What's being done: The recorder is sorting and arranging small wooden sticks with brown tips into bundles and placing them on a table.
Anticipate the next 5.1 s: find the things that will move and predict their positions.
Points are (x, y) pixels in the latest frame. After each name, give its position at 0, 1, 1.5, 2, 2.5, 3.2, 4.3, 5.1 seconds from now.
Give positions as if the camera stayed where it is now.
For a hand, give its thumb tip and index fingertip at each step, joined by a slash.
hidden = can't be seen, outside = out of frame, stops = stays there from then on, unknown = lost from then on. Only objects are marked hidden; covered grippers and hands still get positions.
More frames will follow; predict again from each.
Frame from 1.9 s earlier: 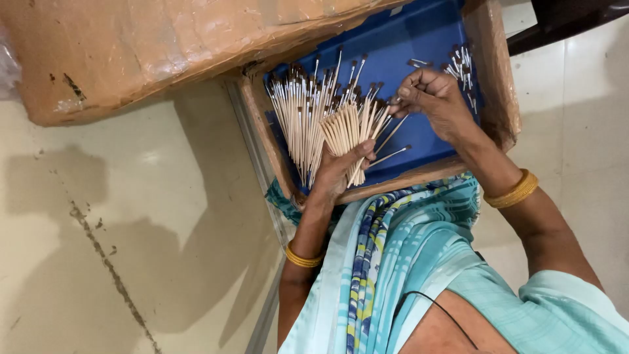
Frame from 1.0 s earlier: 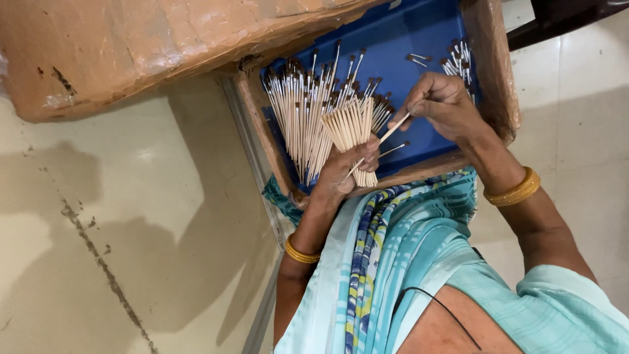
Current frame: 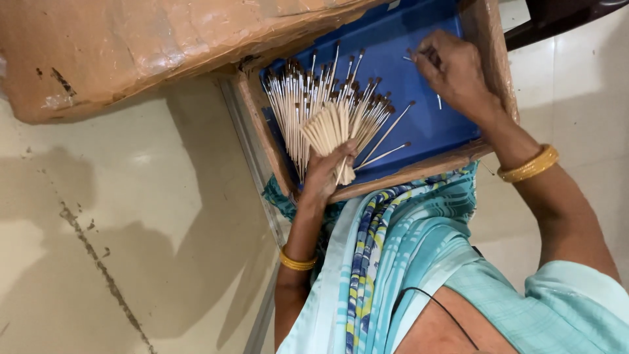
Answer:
bundle of wooden sticks: (331, 140) (346, 144) (347, 143) (350, 145) (370, 156) (327, 150) (321, 148) (315, 143)
thin wooden brush: hidden (372, 142) (374, 140) (378, 142) (383, 127) hidden hidden hidden
left hand: (353, 143)/(350, 131) (364, 145)/(367, 141) (365, 146)/(367, 142) (369, 147)/(370, 144) (377, 154)/(370, 135) (346, 149)/(341, 137) (339, 148)/(334, 138) (334, 140)/(326, 129)
right hand: (417, 58)/(423, 52) (403, 96)/(403, 98) (410, 93)/(408, 95) (409, 100)/(410, 102) (397, 101)/(400, 105) (464, 68)/(452, 79) (393, 24)/(369, 19) (338, 180)/(336, 172)

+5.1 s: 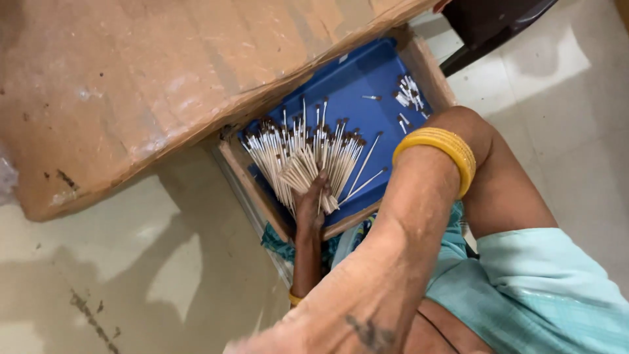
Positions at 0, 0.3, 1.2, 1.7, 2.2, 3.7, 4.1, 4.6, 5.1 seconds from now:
bundle of wooden sticks: (308, 179) (313, 176) (332, 178) (339, 180) (373, 183) (333, 179) (337, 177) (365, 182) (322, 179)
thin wooden brush: hidden hidden hidden hidden hidden (354, 170) (362, 170) (368, 153) hidden
left hand: (325, 173)/(316, 164) (330, 173)/(326, 166) (350, 178)/(353, 170) (351, 184)/(347, 169) (358, 197)/(358, 180) (352, 177)/(351, 165) (356, 178)/(359, 168) (366, 181)/(359, 168) (339, 182)/(338, 177)
right hand: (323, 214)/(322, 205) (352, 156)/(354, 153) (375, 124)/(375, 125) (367, 140)/(370, 143) (410, 119)/(408, 113) (391, 126)/(388, 122) (381, 123)/(381, 124) (375, 132)/(378, 134) (404, 91)/(404, 87)

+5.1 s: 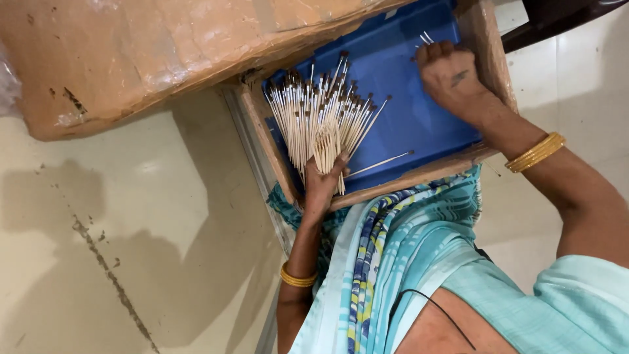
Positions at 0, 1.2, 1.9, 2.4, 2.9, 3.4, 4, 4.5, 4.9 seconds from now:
bundle of wooden sticks: (328, 150) (329, 154) (332, 146) (334, 154) (332, 143) (340, 142) (328, 150) (338, 147) (339, 146)
thin wooden brush: hidden hidden hidden hidden (359, 136) (371, 128) (373, 143) hidden hidden
left hand: (347, 155)/(346, 151) (346, 156)/(340, 148) (356, 147)/(355, 142) (352, 154)/(346, 145) (354, 146)/(355, 137) (364, 148)/(359, 138) (347, 154)/(345, 150) (357, 149)/(360, 141) (363, 149)/(363, 143)
right hand: (428, 66)/(429, 60) (412, 76)/(413, 65) (379, 105)/(382, 106) (426, 38)/(430, 37) (395, 69)/(397, 69) (383, 104)/(384, 107) (394, 92)/(391, 79) (386, 98)/(385, 99) (385, 111)/(388, 111)

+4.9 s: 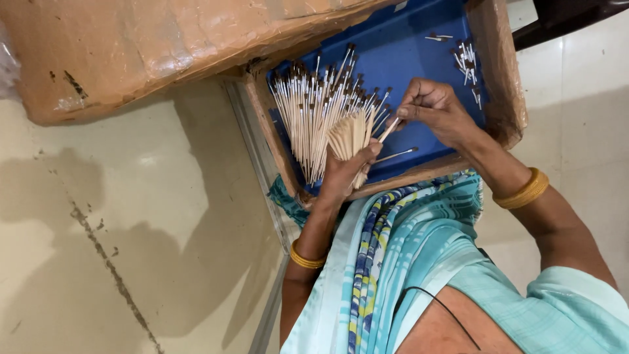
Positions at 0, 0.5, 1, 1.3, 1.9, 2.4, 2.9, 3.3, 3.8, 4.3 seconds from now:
bundle of wooden sticks: (351, 142) (339, 148) (342, 142) (349, 142) (340, 147) (344, 146) (349, 154) (343, 150) (343, 150) (353, 149)
thin wooden brush: hidden hidden (367, 139) (380, 132) (386, 147) (386, 147) (386, 147) (386, 147) (386, 147) hidden
left hand: (376, 146)/(375, 140) (358, 152)/(355, 147) (362, 144)/(364, 136) (374, 146)/(374, 139) (360, 153)/(348, 141) (366, 147)/(367, 142) (360, 159)/(354, 144) (363, 154)/(364, 148) (362, 152)/(362, 149) (371, 149)/(378, 144)
right hand: (402, 107)/(405, 108) (440, 54)/(439, 43) (397, 90)/(395, 93) (394, 107)/(395, 108) (420, 59)/(418, 53) (393, 101)/(397, 103) (450, 74)/(454, 71) (437, 68)/(435, 61) (416, 93)/(414, 82) (405, 96)/(405, 98)

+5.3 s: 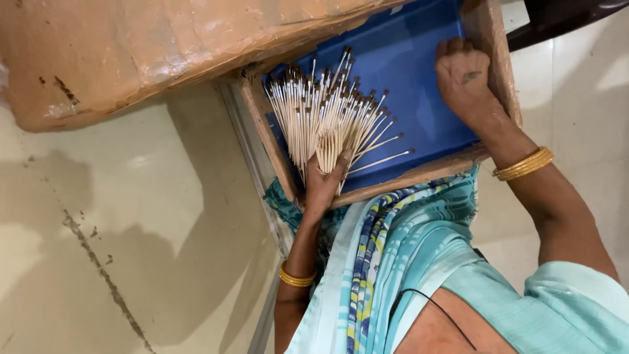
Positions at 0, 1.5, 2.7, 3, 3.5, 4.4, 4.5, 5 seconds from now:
bundle of wooden sticks: (329, 151) (347, 157) (345, 162) (330, 158) (333, 155) (338, 158) (332, 159) (333, 151)
left hand: (348, 155)/(346, 152) (361, 158)/(356, 148) (351, 163)/(350, 152) (349, 160)/(348, 154) (351, 155)/(356, 146) (343, 163)/(340, 150) (344, 160)/(339, 148) (354, 153)/(353, 140)
right hand: (448, 64)/(448, 58) (388, 97)/(391, 82) (387, 110)/(387, 108) (419, 80)/(418, 68) (382, 101)/(382, 103) (433, 81)/(428, 75) (433, 84)/(430, 74) (392, 97)/(389, 92)

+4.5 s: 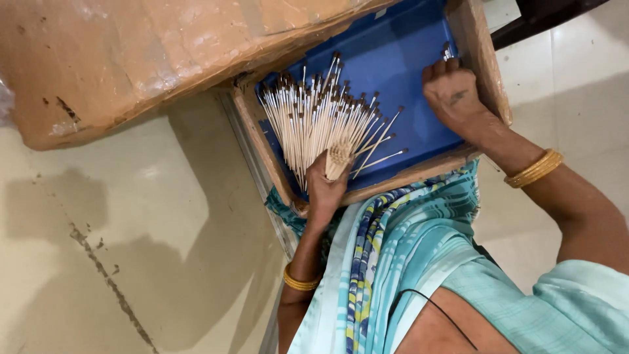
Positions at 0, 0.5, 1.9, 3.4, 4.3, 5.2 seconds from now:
bundle of wooden sticks: (337, 160) (338, 153) (319, 158) (332, 166) (365, 167) (371, 169)
thin wooden brush: hidden hidden hidden hidden (388, 164) (401, 168)
left hand: (349, 161)/(344, 150) (359, 154)/(358, 142) (336, 164)/(333, 158) (346, 167)/(340, 160) (383, 167)/(387, 159) (395, 175)/(398, 166)
right hand: (440, 84)/(437, 75) (397, 98)/(394, 94) (412, 99)/(409, 93) (419, 103)/(424, 96) (425, 119)/(425, 120) (435, 124)/(439, 125)

